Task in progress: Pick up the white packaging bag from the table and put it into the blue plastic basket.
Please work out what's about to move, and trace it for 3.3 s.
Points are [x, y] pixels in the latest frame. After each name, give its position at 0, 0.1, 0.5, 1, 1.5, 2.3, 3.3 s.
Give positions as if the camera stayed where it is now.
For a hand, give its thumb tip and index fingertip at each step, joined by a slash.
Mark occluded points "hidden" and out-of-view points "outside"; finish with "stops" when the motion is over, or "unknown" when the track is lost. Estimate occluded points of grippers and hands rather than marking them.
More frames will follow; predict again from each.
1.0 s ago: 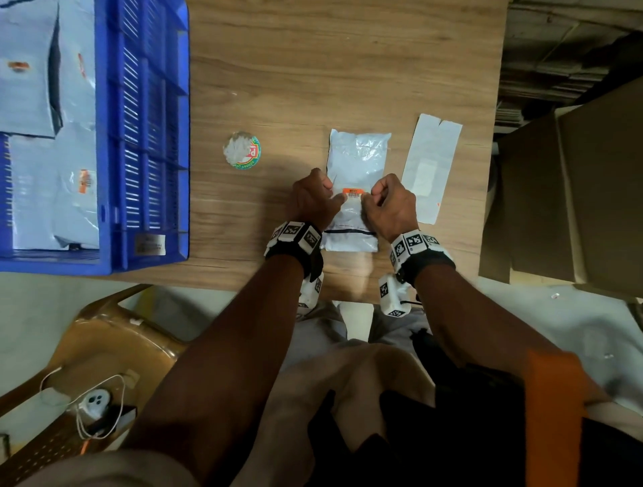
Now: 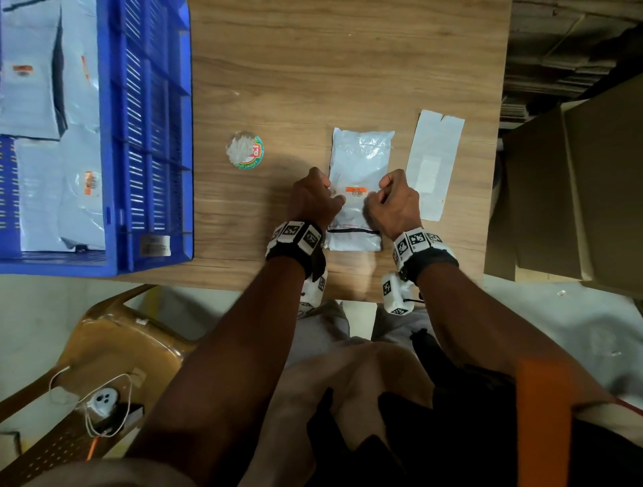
white packaging bag with orange label: [358, 189] [357, 190] [366, 179] [374, 191] [296, 116] outside [16, 155]
left hand: [342, 197]/[324, 187] [338, 198]/[319, 186] [347, 179]/[331, 180] [356, 187]/[348, 183] [247, 114]/[243, 110] outside outside
right hand: [376, 194]/[384, 189] [380, 186]/[391, 181] [396, 166]/[399, 168] [398, 169]/[405, 173] [338, 61]/[337, 59] [3, 118]/[5, 108] [41, 126]/[26, 114]

